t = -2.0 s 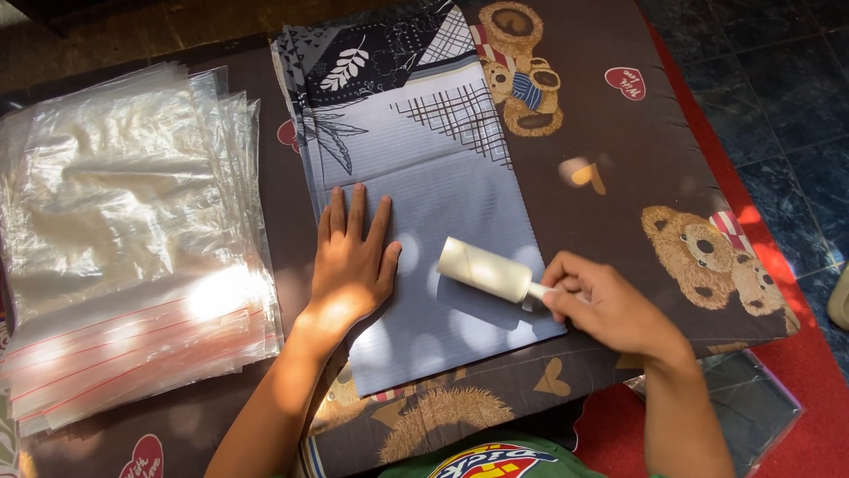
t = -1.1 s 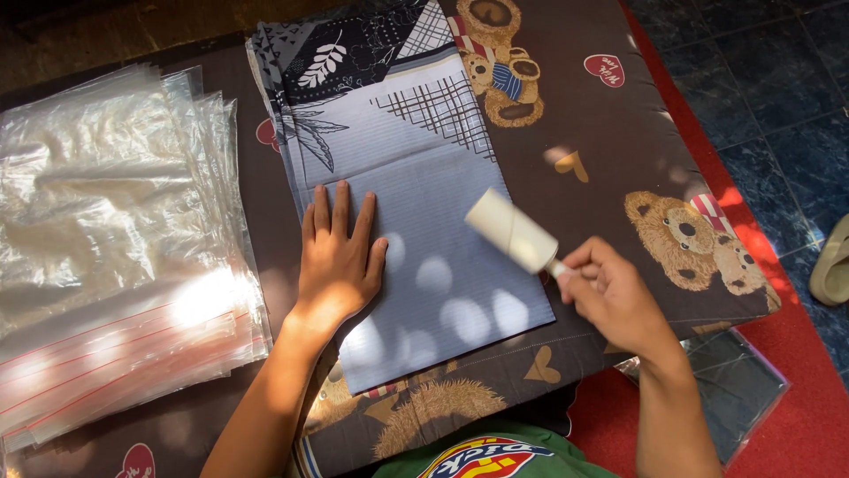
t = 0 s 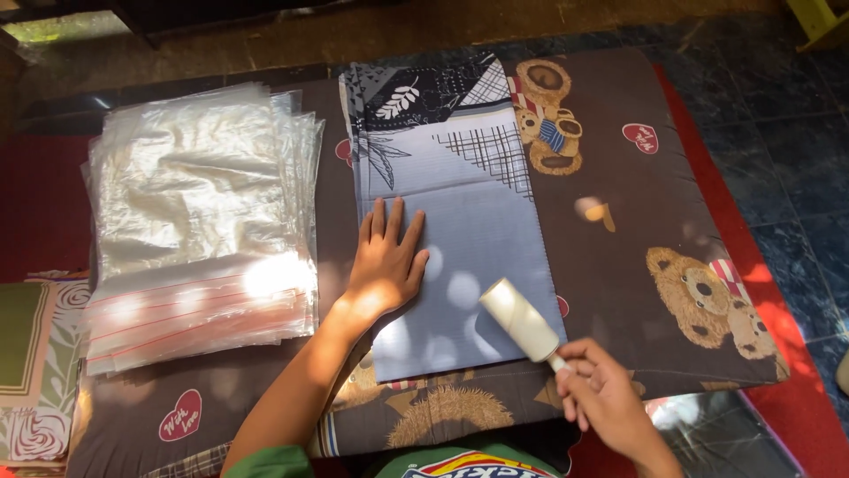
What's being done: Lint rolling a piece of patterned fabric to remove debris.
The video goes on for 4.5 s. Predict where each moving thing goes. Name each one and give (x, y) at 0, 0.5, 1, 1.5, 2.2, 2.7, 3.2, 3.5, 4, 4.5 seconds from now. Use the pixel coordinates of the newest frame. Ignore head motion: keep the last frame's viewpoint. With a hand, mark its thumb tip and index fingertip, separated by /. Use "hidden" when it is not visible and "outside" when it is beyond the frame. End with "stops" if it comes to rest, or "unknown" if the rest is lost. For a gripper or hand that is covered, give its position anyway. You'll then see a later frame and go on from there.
white lint roller: (525, 327) (566, 303) (534, 325) (575, 304) (479, 313) (437, 378) (420, 304) (402, 352) (386, 311) (382, 213)
left hand: (426, 253)/(420, 215) (426, 252)/(420, 214) (426, 253)/(420, 213) (425, 253)/(418, 215) (397, 226)/(407, 219) (378, 219)/(397, 209) (335, 208)/(375, 198) (321, 206)/(360, 198) (292, 219)/(329, 210) (418, 255)/(424, 257)
right hand: (562, 374)/(558, 362) (589, 351)/(588, 342) (570, 375)/(567, 363) (599, 353)/(603, 339) (512, 354)/(518, 344) (480, 404)/(480, 398) (459, 336)/(463, 324) (444, 365)/(451, 357) (436, 308)/(437, 303) (421, 216)/(428, 213)

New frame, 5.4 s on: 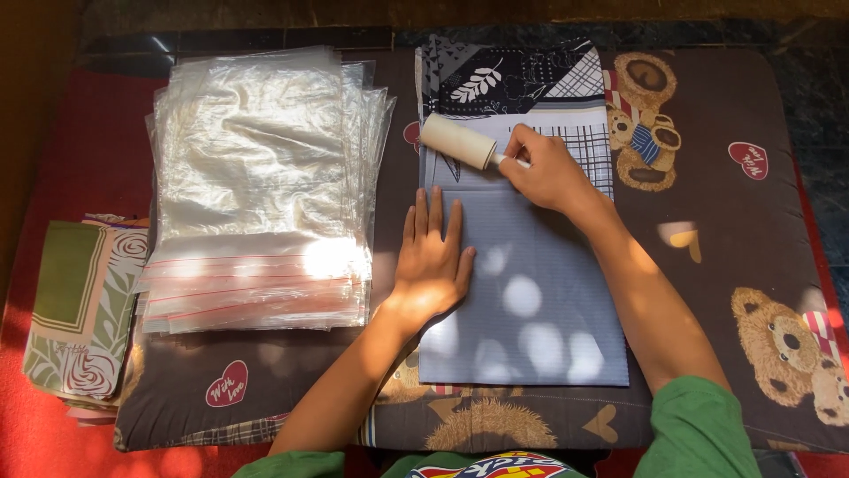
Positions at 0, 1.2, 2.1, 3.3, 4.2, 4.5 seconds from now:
white lint roller: (466, 145) (476, 160) (554, 82) (623, 75) (616, 116) (613, 136)
right hand: (504, 162)/(509, 161) (514, 181)/(519, 174) (570, 122)/(581, 121) (633, 125)/(645, 122) (637, 155)/(646, 152) (638, 184)/(646, 177)

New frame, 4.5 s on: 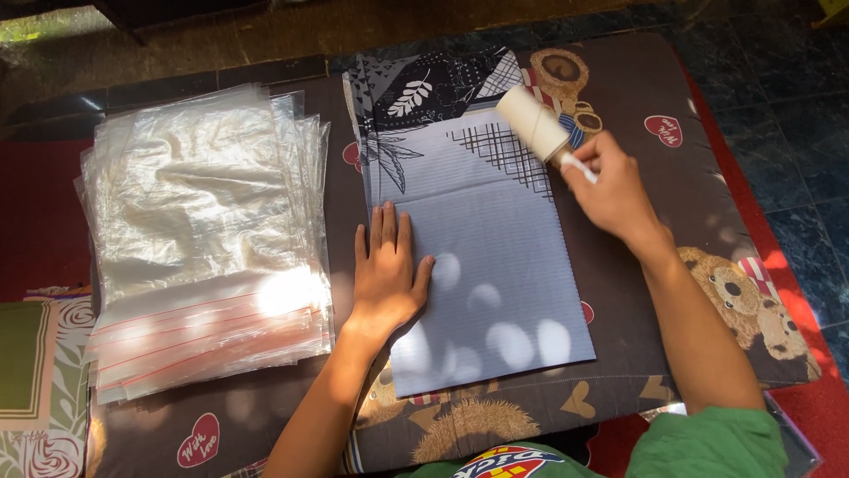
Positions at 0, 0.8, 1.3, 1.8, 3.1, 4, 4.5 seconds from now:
white lint roller: (539, 129) (567, 152) (535, 243) (570, 239) (606, 313) (478, 409) (450, 349)
left hand: (432, 258)/(404, 216) (431, 258)/(404, 216) (431, 257)/(404, 216) (432, 258)/(405, 217) (434, 261)/(406, 216) (407, 245)/(409, 229) (390, 241)/(408, 233)
right hand: (569, 170)/(575, 162) (590, 199)/(599, 192) (571, 282)/(572, 275) (602, 290)/(605, 281) (625, 367)/(633, 364) (516, 446)/(527, 444) (487, 390)/(496, 382)

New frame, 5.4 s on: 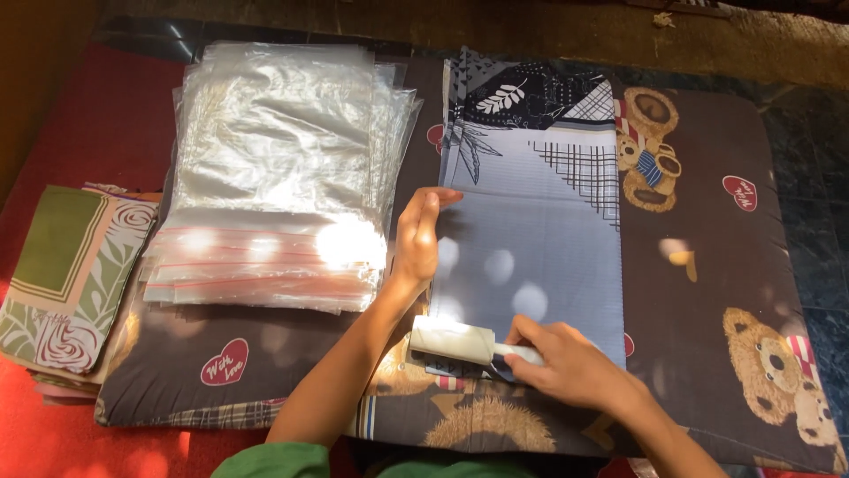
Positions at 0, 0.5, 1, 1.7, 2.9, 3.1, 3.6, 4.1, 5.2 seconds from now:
white lint roller: (463, 343) (472, 271) (467, 178) (475, 162) (595, 121) (607, 125) (627, 142) (516, 217) (461, 346)
left hand: (429, 194)/(454, 196) (431, 234)/(434, 261) (509, 269)/(487, 274) (488, 251)/(485, 216) (491, 254)/(479, 209) (492, 253)/(480, 209) (491, 256)/(479, 212) (462, 226)/(468, 192) (441, 215)/(462, 218)
right hand: (510, 355)/(519, 357) (513, 267)/(517, 263) (507, 189)/(512, 190) (511, 177)/(516, 176) (606, 164)/(612, 156) (621, 174)/(626, 167) (642, 186)/(646, 179) (547, 261)/(550, 249) (486, 402)/(490, 389)

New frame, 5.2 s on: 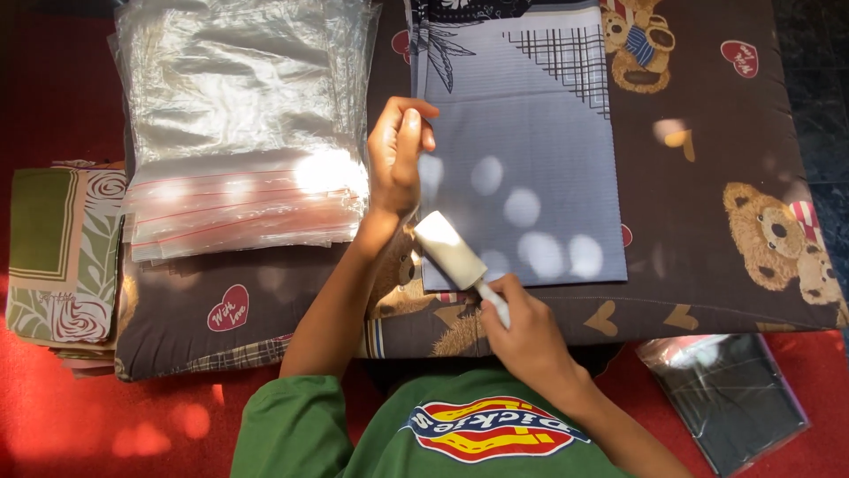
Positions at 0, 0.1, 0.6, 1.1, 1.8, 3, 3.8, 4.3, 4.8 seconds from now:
white lint roller: (456, 258) (445, 273) (536, 271) (620, 239) (634, 246) (648, 192) (688, 203) (609, 90) (615, 91)
blue-grey and black patterned fabric: (515, 106) (515, 106) (515, 106) (515, 106) (515, 106) (521, 103) (524, 122) (508, 105) (509, 103)
left hand: (410, 112)/(434, 114) (403, 108)/(429, 109) (469, 154)/(456, 174) (474, 166)/(456, 189) (476, 166)/(457, 188) (486, 279)/(486, 247) (447, 259)/(459, 256) (446, 163)/(429, 169) (444, 159)/(422, 171)
right hand: (487, 305)/(490, 294) (473, 315)/(475, 305) (563, 321)/(563, 312) (632, 296)/(641, 288) (651, 300)/(658, 291) (633, 233)/(641, 230) (655, 247)/(663, 234) (619, 143)/(630, 145) (611, 139)/(631, 146)

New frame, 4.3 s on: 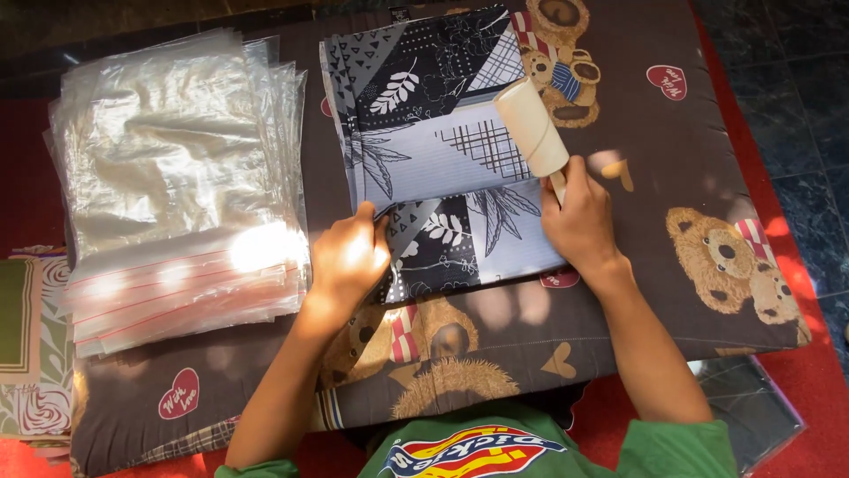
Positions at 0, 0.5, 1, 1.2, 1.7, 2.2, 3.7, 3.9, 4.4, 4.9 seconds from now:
white lint roller: (535, 134) (542, 134) (527, 174) (474, 246) (515, 220) (585, 198) (547, 252) (583, 234) (511, 263) (452, 310)
left hand: (384, 221)/(371, 227) (382, 218)/(364, 230) (399, 225)/(393, 222) (403, 229)/(400, 218) (403, 230)/(401, 214) (402, 230)/(400, 215) (403, 226)/(403, 217) (403, 228)/(402, 217) (403, 224)/(400, 215) (377, 211)/(405, 216)
right hand: (553, 184)/(562, 186) (545, 179)/(564, 186) (544, 229)/(556, 226) (506, 291)/(511, 271) (536, 270)/(545, 258) (593, 260)/(606, 248) (568, 303)/(575, 291) (593, 289)/(604, 279) (530, 313)/(540, 300) (487, 353)/(490, 341)

